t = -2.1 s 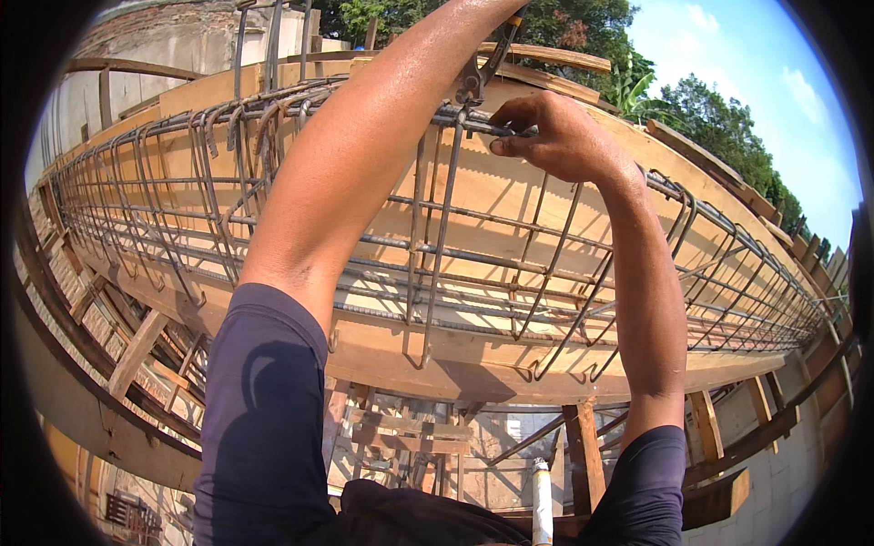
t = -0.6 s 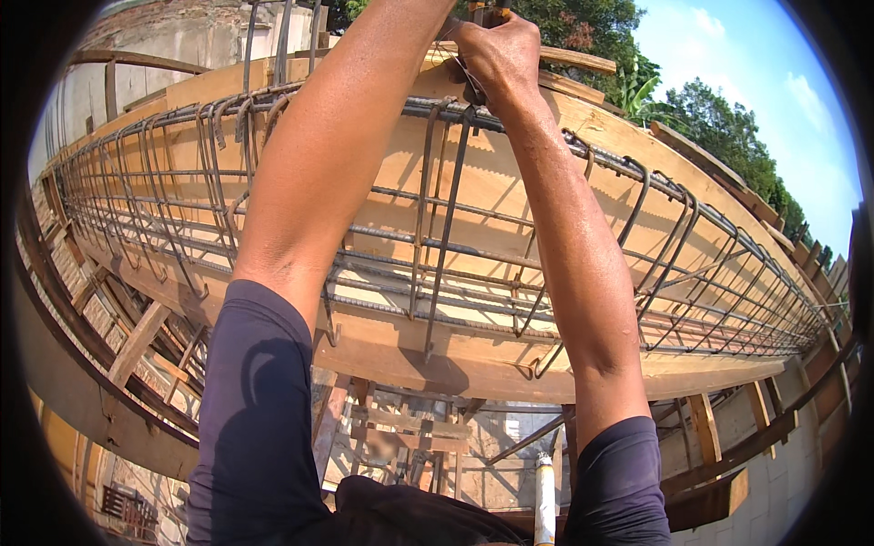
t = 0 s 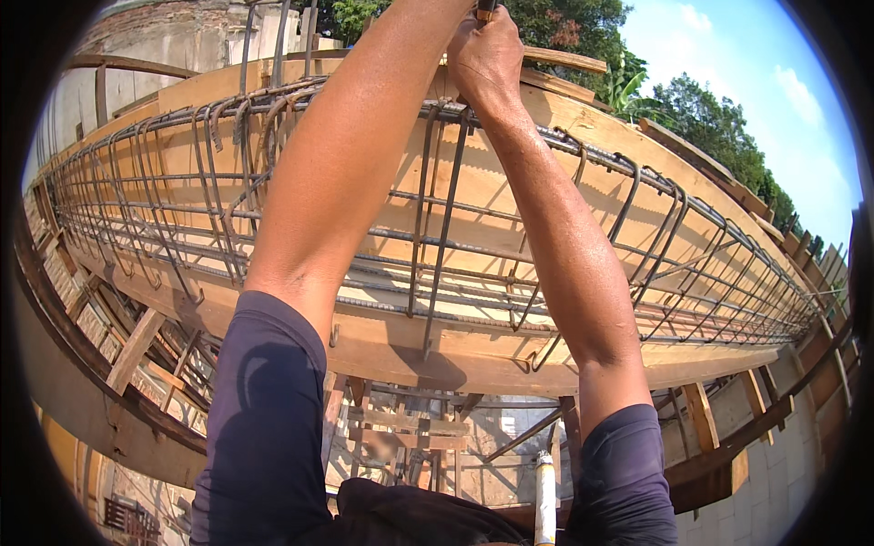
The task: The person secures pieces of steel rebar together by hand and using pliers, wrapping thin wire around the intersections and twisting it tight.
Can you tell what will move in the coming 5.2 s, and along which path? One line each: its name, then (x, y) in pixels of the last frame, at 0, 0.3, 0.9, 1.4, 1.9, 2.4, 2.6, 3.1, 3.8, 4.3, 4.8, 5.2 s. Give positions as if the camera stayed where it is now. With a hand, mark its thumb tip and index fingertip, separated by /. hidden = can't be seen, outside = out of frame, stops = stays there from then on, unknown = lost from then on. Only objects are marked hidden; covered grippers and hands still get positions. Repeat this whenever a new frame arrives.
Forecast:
steel tying pliers: (483, 14) (479, 55) (477, 64) (468, 62) (466, 10) (478, 54) (467, 49) (474, 62) (477, 75) (468, 69) (466, 85) (545, 74)
right hand: (454, 12)/(464, 15) (442, 16)/(445, 14) (443, 16)/(445, 17) (453, 13)/(453, 13) (442, 8)/(446, 12) (469, 14)/(460, 6) (466, 12)/(454, 7) (442, 15)/outside outside outside/(451, 11) outside/(500, 2) (585, 10)/(559, 15)

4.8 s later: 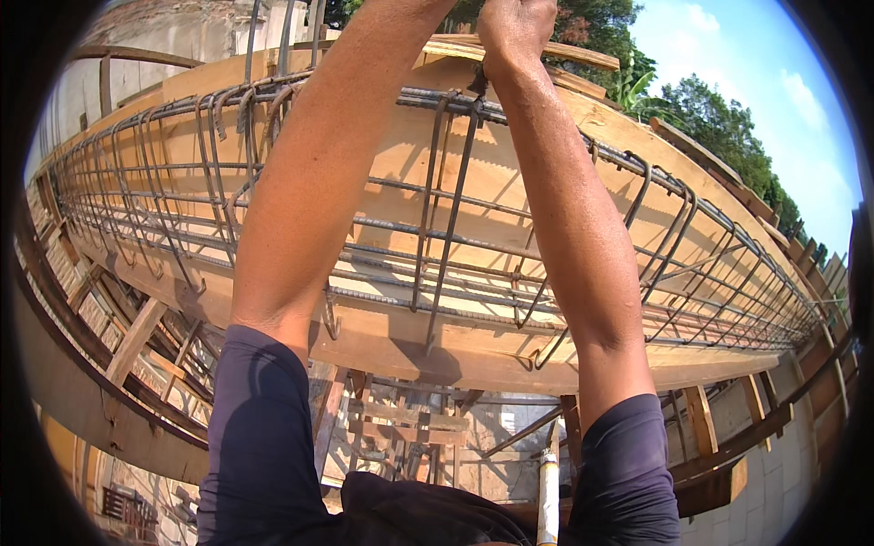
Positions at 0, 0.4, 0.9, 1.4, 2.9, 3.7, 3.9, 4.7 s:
steel tying pliers: (479, 76) (560, 68) (624, 262) (589, 284) (584, 330) (540, 370) (555, 390) (618, 439)
short thin tie wire: hidden hidden (544, 334) (544, 320) (507, 346) (497, 402) (477, 411) (499, 412)
right hand: outside (601, 5)/(574, 9) (693, 218)/(670, 198) (620, 238)/(596, 229) (622, 298)/(599, 288) (544, 344)/(513, 342) (583, 364)/(552, 351) (642, 419)/(641, 417)

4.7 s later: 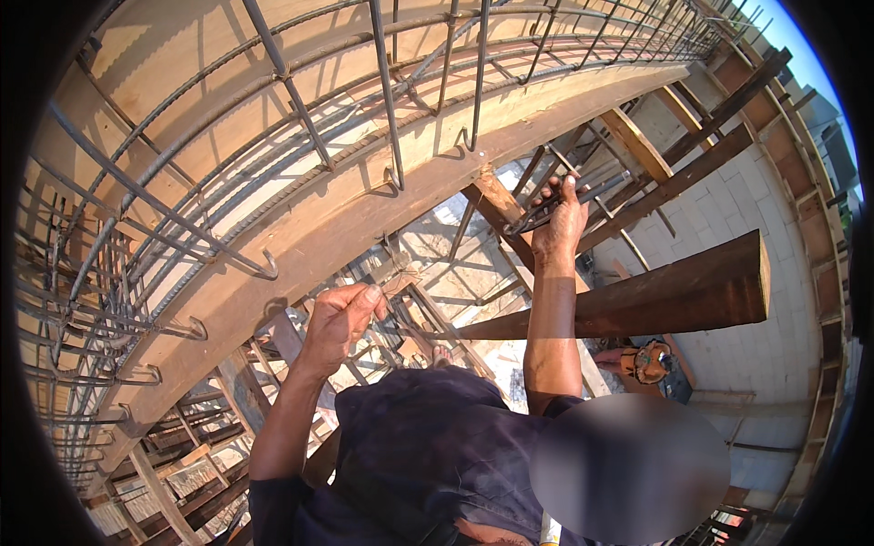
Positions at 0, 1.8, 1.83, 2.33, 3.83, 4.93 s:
steel tying pliers: (553, 207) (501, 148) (499, 148) (486, 146) (457, 165) (457, 165)
short thin tie wire: (385, 283) (407, 299) (407, 300) (410, 284) (299, 272) (55, 275)
left hand: (378, 287)/(384, 318) (401, 300)/(410, 321) (400, 300)/(410, 321) (403, 286)/(414, 307) (296, 314)/(303, 273) (64, 304)/(70, 266)
right hand: (570, 176)/(566, 173) (504, 148)/(504, 153) (503, 147)/(503, 153) (485, 147)/(492, 162) (277, 254)/(270, 232) unknown

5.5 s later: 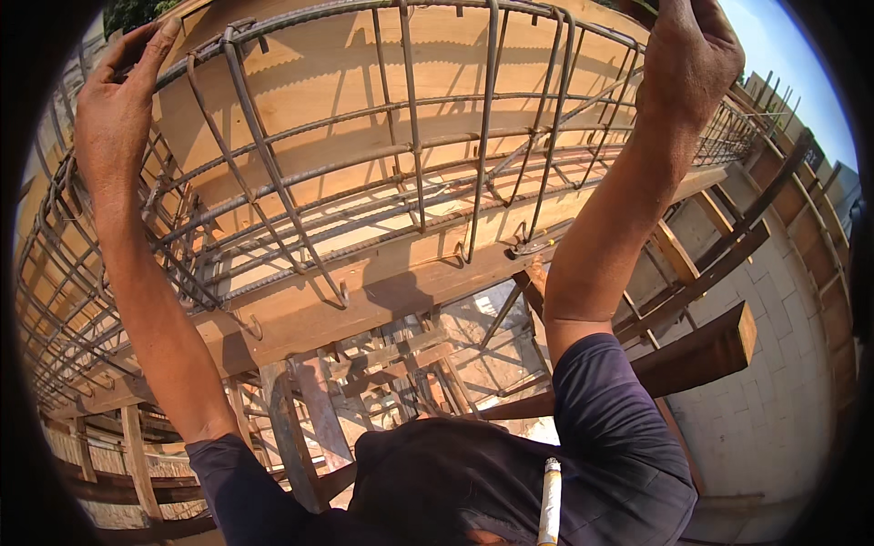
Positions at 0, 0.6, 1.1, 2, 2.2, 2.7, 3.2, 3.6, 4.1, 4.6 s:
steel tying pliers: (535, 244) (550, 248) (628, 248) outside outside outside outside outside outside outside
short thin tie wire: (202, 105) (231, 26) (231, 22) (222, 16) (231, 11) (221, 16) (230, 12) (229, 11) (219, 16) (222, 22)
left hand: (172, 31)/(156, 31) (221, 35)/(211, 38) (218, 37)/(210, 44) (214, 40)/(208, 47) (223, 33)/(217, 42) (213, 42)/(207, 51) (221, 37)/(212, 44) (218, 39)/(211, 47) stops
right hand: outside (554, 234)/(589, 230) (637, 237)/(660, 219) outside outside outside outside outside outside unknown

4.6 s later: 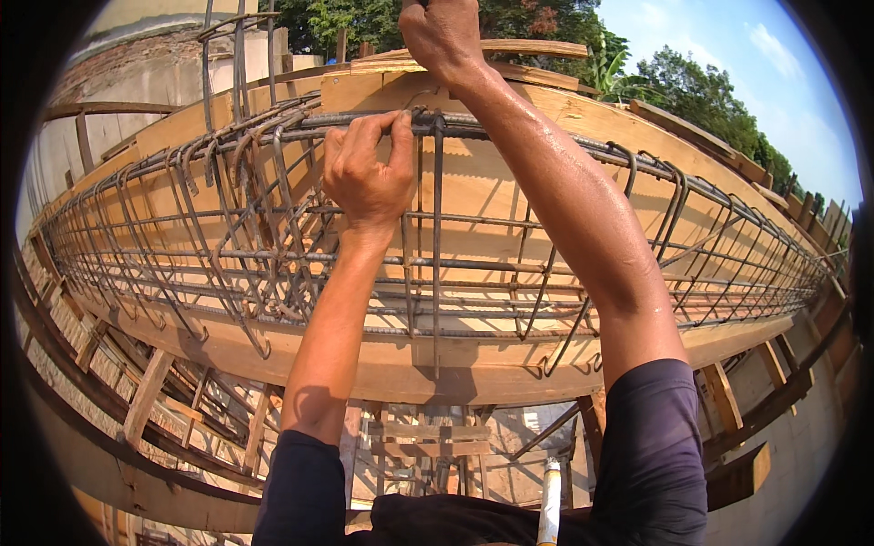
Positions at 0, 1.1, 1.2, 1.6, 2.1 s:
steel tying pliers: (421, 5) (625, 382) (628, 380) (613, 375) (626, 368)
right hand: outside (660, 360)/(656, 373) (657, 353)/(653, 369) (621, 367)/(630, 359) (628, 368)/(639, 370)

